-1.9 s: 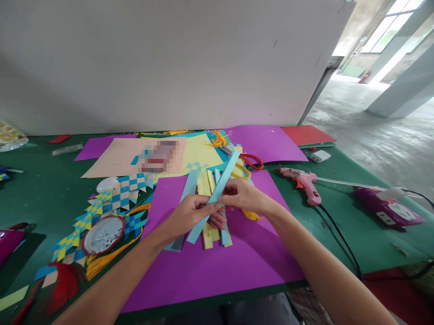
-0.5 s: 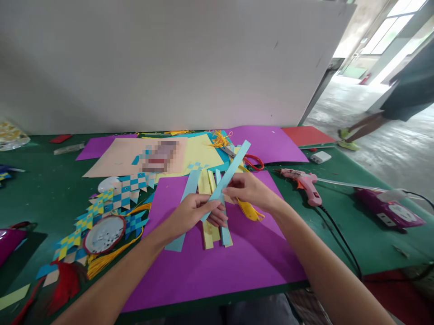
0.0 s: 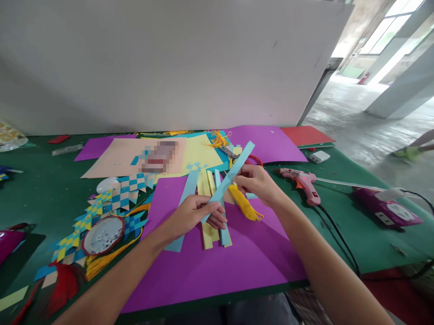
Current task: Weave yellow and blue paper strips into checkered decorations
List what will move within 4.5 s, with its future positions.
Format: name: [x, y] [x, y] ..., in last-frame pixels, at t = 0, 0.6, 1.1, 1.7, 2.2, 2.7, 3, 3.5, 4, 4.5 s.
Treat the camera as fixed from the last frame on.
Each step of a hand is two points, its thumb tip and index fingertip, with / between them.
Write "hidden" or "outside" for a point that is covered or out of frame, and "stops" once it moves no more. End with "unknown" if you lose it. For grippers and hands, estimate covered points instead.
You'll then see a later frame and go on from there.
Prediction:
narrow folded light blue paper strip: [229, 178] [233, 172] [238, 169] [239, 185] [216, 208] [216, 214] stops
wide light blue paper strip: [185, 202] [185, 202] [185, 202] [185, 202] [185, 202] [185, 202] [185, 202] [188, 210] [196, 213] [199, 215]
left hand: [222, 203]/[224, 214] [220, 197]/[213, 200] [218, 195]/[213, 201] [195, 177]/[193, 180] [190, 182]/[189, 174] [187, 192]/[191, 176] [182, 190]/[188, 175] [199, 181]/[197, 171] [208, 190]/[207, 182] [209, 190]/[208, 192]
right hand: [234, 182]/[238, 186] [237, 179]/[239, 182] [247, 169]/[254, 173] [251, 175]/[259, 179] [224, 187]/[224, 186] [211, 199]/[211, 197] [215, 192]/[211, 193] [210, 187]/[210, 194] [225, 172]/[226, 179] [219, 179]/[226, 187]

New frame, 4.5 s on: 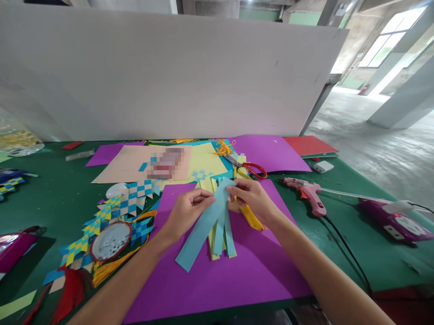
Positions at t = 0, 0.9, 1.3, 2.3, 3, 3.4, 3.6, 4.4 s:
wide light blue paper strip: [207, 222] [213, 212] [209, 214] [210, 221] [208, 219] [205, 225] [202, 231] [194, 236]
left hand: [216, 198]/[215, 199] [225, 204]/[215, 207] [216, 199]/[213, 194] [226, 208]/[228, 204] [226, 209]/[225, 204] [228, 211]/[227, 210] [227, 205]/[226, 209] [224, 203]/[226, 211]
right hand: [227, 187]/[232, 195] [234, 185]/[231, 182] [228, 200]/[220, 192] [219, 202]/[222, 203] [218, 199]/[223, 201] [219, 195]/[225, 202] [216, 197]/[222, 203] [219, 192]/[229, 205]

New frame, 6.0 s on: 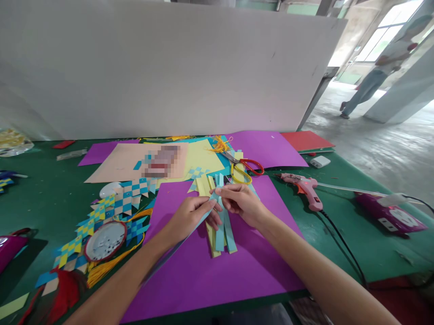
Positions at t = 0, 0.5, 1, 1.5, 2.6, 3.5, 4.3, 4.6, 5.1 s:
wide light blue paper strip: [186, 236] [186, 236] [185, 236] [186, 236] [203, 225] [205, 227] [202, 227] [216, 214] [218, 205]
left hand: [218, 201]/[221, 212] [219, 202]/[220, 214] [220, 202]/[220, 218] [220, 204]/[219, 217] [222, 210]/[225, 227] [223, 209]/[225, 225] [222, 208]/[224, 223] [224, 212]/[226, 228] [224, 211]/[226, 225]
right hand: [216, 189]/[216, 198] [224, 182]/[221, 190] [216, 199]/[227, 204] [226, 186]/[229, 191] [227, 186]/[237, 193] [222, 198]/[232, 204] [216, 201]/[228, 207] [225, 191]/[234, 200] [219, 204]/[226, 208]

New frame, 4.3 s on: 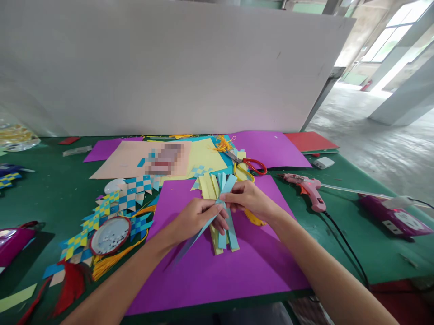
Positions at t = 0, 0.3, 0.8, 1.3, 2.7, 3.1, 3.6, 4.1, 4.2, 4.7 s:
wide light blue paper strip: [205, 224] [219, 211] [221, 203] [222, 204] [222, 208] [220, 199] [231, 186] [233, 182] stops
left hand: [225, 206]/[226, 221] [227, 210]/[228, 226] [227, 209]/[228, 223] [228, 212]/[232, 223] [229, 216]/[229, 231] [226, 207]/[229, 220] [227, 210]/[231, 223] stops
right hand: [219, 198]/[231, 206] [228, 190]/[237, 199] [222, 202]/[229, 206] [219, 204]/[229, 211] [247, 171]/[253, 177] [230, 186]/[231, 192] [232, 183]/[239, 193] [222, 198]/[228, 203] stops

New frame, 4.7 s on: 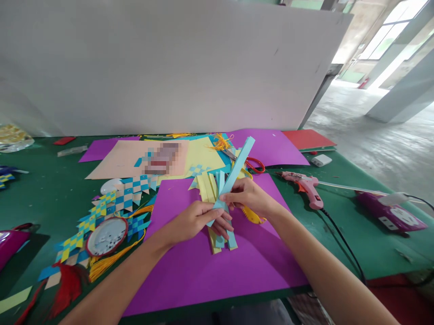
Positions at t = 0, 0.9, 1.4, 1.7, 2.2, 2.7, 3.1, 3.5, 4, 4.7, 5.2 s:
wide light blue paper strip: [231, 181] [239, 170] [244, 167] [243, 167] [243, 168] [243, 168] [247, 168] [250, 166] [245, 167] [240, 163] [239, 163]
left hand: [225, 212]/[231, 223] [224, 206]/[229, 217] [223, 206]/[220, 211] [223, 204]/[220, 213] [223, 203]/[218, 213] [221, 203]/[219, 208] [219, 201]/[217, 207] [216, 196]/[217, 197] [219, 199]/[217, 207] [218, 196]/[217, 202] [219, 198]/[216, 206]
right hand: [219, 198]/[226, 203] [225, 190]/[234, 197] [220, 197]/[229, 204] [219, 196]/[230, 204] [220, 196]/[231, 204] [218, 195]/[227, 203] [224, 190]/[231, 199] [225, 185]/[233, 195] [219, 191]/[228, 199] [216, 197]/[223, 201] [228, 183]/[235, 187]

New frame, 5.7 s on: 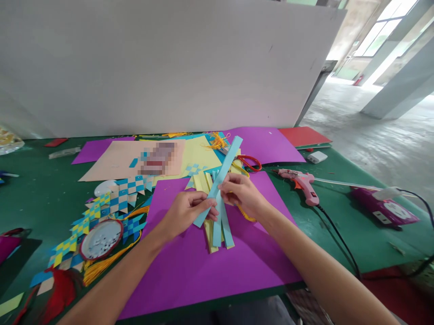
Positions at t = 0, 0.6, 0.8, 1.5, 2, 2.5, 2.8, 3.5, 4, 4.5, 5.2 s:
wide light blue paper strip: [219, 181] [208, 202] [210, 198] [208, 207] [200, 221] [194, 229] [195, 231] [196, 224] [196, 231] [193, 227] [196, 216]
left hand: [217, 201]/[215, 210] [219, 202]/[217, 207] [219, 202]/[218, 208] [218, 206]/[217, 216] [217, 201]/[216, 208] [218, 206]/[215, 219] [219, 209]/[213, 220] [216, 199]/[214, 210] [206, 190]/[201, 194] [202, 185]/[198, 192] [204, 187]/[195, 199]
right hand: [220, 186]/[228, 190] [209, 194]/[218, 199] [209, 193]/[219, 200] [222, 184]/[233, 192] [213, 192]/[225, 199] [225, 187]/[228, 188] [220, 204]/[223, 207] [221, 186]/[224, 190] [207, 204]/[210, 210] [208, 206]/[208, 208] [203, 201]/[207, 208]

